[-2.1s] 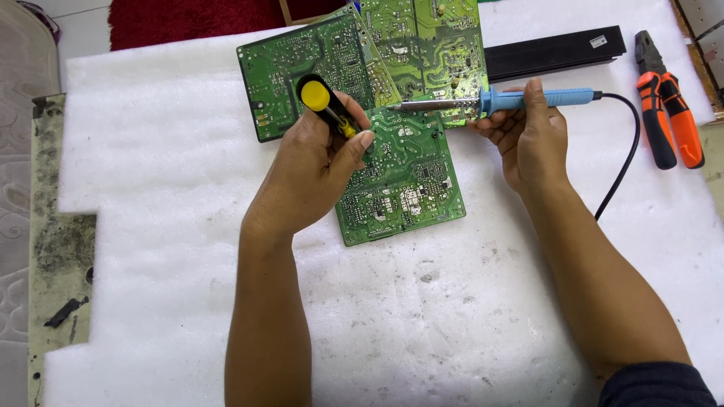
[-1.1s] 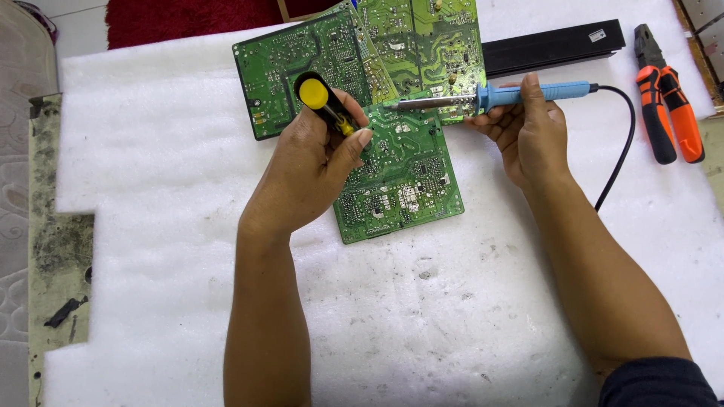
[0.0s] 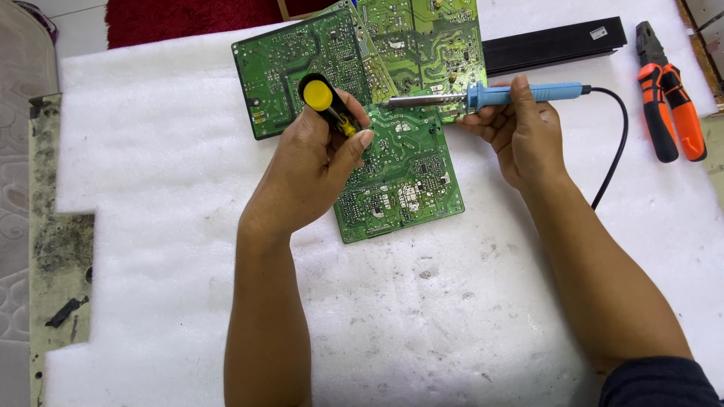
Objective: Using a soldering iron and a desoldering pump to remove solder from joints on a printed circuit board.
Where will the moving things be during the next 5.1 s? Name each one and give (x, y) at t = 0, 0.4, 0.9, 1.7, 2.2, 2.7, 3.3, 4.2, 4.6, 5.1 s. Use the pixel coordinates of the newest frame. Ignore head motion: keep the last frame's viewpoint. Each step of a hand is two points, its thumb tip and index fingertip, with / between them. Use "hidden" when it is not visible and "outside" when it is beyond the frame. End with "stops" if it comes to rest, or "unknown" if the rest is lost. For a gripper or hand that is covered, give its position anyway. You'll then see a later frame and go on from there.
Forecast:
blue soldering iron: (486, 96) (484, 96) (483, 100) (485, 98) (486, 96) (490, 93) (490, 97) (503, 96) (481, 101) (481, 101)
black and yellow desoldering pump: (337, 115) (336, 115) (335, 116) (335, 116) (334, 115) (335, 115) (334, 115) (302, 93) (298, 93) (304, 95)
left hand: (368, 136)/(365, 128) (368, 136)/(365, 127) (367, 136)/(364, 126) (366, 136)/(365, 128) (365, 135)/(364, 126) (367, 135)/(364, 126) (365, 136)/(364, 128) (338, 99)/(329, 93) (335, 100)/(326, 93) (341, 103)/(332, 93)
right hand: (519, 78)/(490, 93) (516, 80)/(490, 95) (514, 80)/(492, 104) (517, 78)/(495, 102) (519, 78)/(497, 95) (523, 75)/(502, 98) (521, 76)/(500, 101) (537, 74)/(512, 93) (510, 81)/(485, 100) (512, 77)/(487, 110)

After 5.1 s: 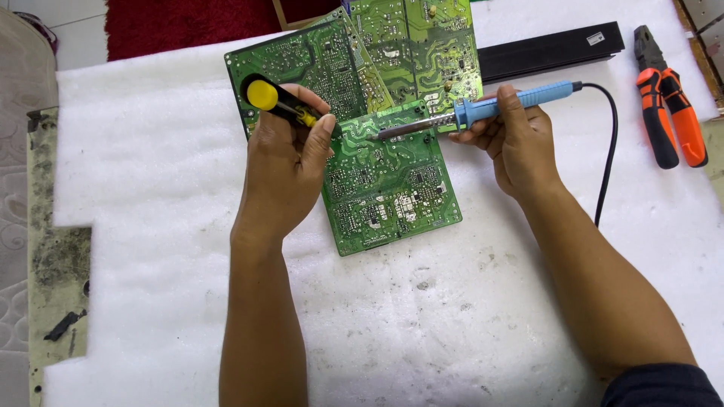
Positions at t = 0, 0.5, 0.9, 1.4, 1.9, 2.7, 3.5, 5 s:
black and yellow desoldering pump: (294, 112) (294, 111) (297, 112) (289, 111) (286, 112) (289, 113) (277, 106) (268, 110)
left hand: (332, 119)/(322, 108) (331, 120)/(321, 109) (332, 121)/(322, 109) (327, 118)/(318, 108) (324, 119)/(315, 110) (329, 128)/(316, 111) (314, 118)/(300, 95) (306, 123)/(294, 103)

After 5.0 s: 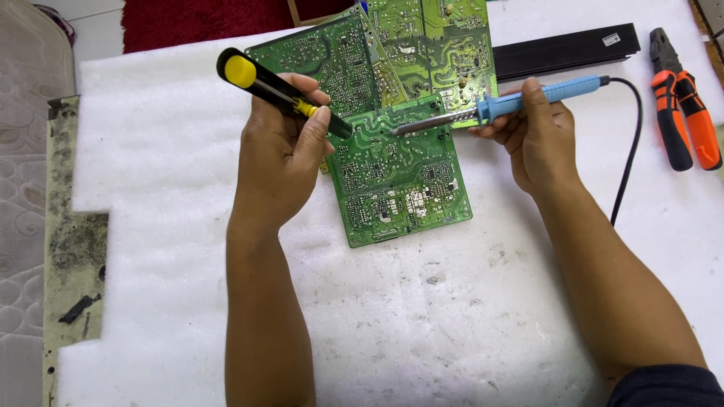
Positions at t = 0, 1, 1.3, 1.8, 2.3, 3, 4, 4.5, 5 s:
blue soldering iron: (498, 106) (491, 115) (489, 118) (480, 117) (519, 67) (488, 86) (492, 110) (513, 92) (510, 92)
black and yellow desoldering pump: (290, 98) (268, 110) (288, 125) (310, 126) (276, 100) (304, 95) (299, 97) (326, 98) (336, 102)
left hand: (325, 112)/(315, 92) (287, 99)/(273, 81) (299, 105)/(289, 100) (305, 101)/(305, 97) (291, 93)/(277, 79) (329, 99)/(315, 79) (328, 101)/(314, 83) (353, 106)/(342, 91) (365, 115)/(356, 100)
right hand: (528, 81)/(510, 111) (526, 91)/(502, 116) (527, 100)/(494, 110) (520, 101)/(486, 111) (560, 28)/(529, 61) (519, 50)/(501, 81) (522, 74)/(495, 98) (553, 60)/(521, 84) (548, 63)/(517, 86)

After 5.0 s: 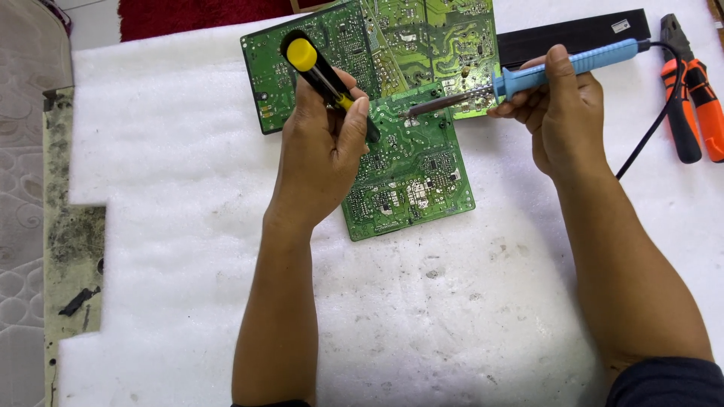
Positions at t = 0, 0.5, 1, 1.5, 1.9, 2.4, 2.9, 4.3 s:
blue soldering iron: (516, 80) (508, 88) (512, 96) (514, 95) (513, 98) (535, 90) (532, 84) (527, 76)
right hand: (556, 49)/(523, 74) (542, 53)/(514, 87) (543, 55)/(509, 87) (545, 55)/(519, 85) (540, 58)/(515, 87) (572, 48)/(546, 75) (573, 47)/(543, 68) (570, 45)/(537, 67)

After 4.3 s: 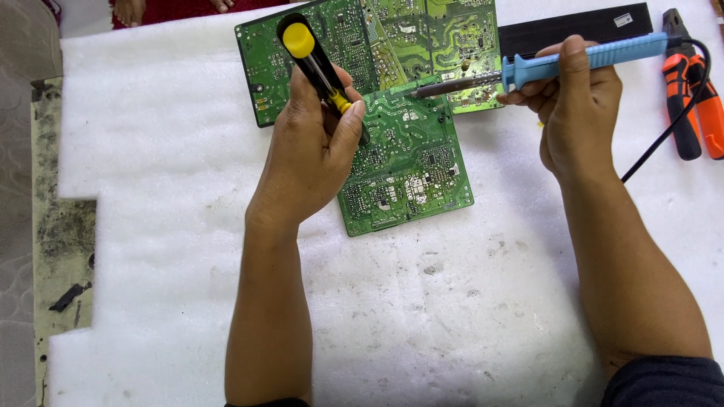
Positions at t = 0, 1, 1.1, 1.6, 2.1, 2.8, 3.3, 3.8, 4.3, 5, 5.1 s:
blue soldering iron: (528, 70) (490, 84) (485, 86) (477, 88) (481, 95) (454, 102) (451, 101) (453, 116) (456, 126) (480, 110) (483, 107)
black and yellow desoldering pump: (328, 86) (309, 83) (282, 78) (241, 74) (251, 75) (251, 73) (251, 74) (251, 73) (252, 72) (268, 74) (267, 73)
left hand: (358, 108)/(350, 82) (344, 104)/(333, 85) (320, 90)/(305, 74) (271, 75)/(257, 62) (280, 75)/(264, 62) (283, 75)/(268, 62) (282, 75)/(265, 62) (283, 75)/(266, 62) (283, 75)/(267, 63) (301, 77)/(284, 62) (299, 78)/(282, 63)
right hand: (573, 38)/(539, 61) (530, 63)/(502, 74) (521, 66)/(495, 77) (514, 70)/(487, 80) (514, 72)/(493, 83) (483, 81)/(461, 92) (481, 79)/(458, 90) (483, 87)/(460, 104) (480, 93)/(458, 116) (505, 73)/(482, 101) (509, 69)/(486, 99)

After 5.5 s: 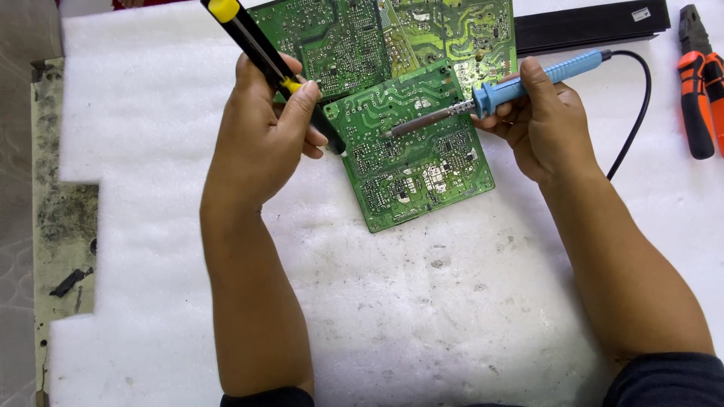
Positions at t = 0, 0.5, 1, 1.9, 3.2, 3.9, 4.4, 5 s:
blue soldering iron: (496, 94) (493, 92) (496, 90) (516, 96) (577, 62) (550, 67) (551, 62) (516, 70)
black and yellow desoldering pump: (284, 80) (300, 114) (310, 102) (308, 95) stops
left hand: (312, 86)/(298, 75) (306, 89)/(305, 101) (302, 77)/(317, 77) (302, 71)/(314, 72) (297, 67)/(308, 68) (301, 69)/(311, 69) (299, 68)/(311, 71) (292, 66)/(304, 69)
right hand: (528, 60)/(512, 97) (532, 62)/(506, 89) (539, 62)/(505, 81) (545, 55)/(524, 82) (616, 22)/(584, 56) (590, 29)/(559, 58) (598, 29)/(563, 55) (558, 43)/(527, 67)

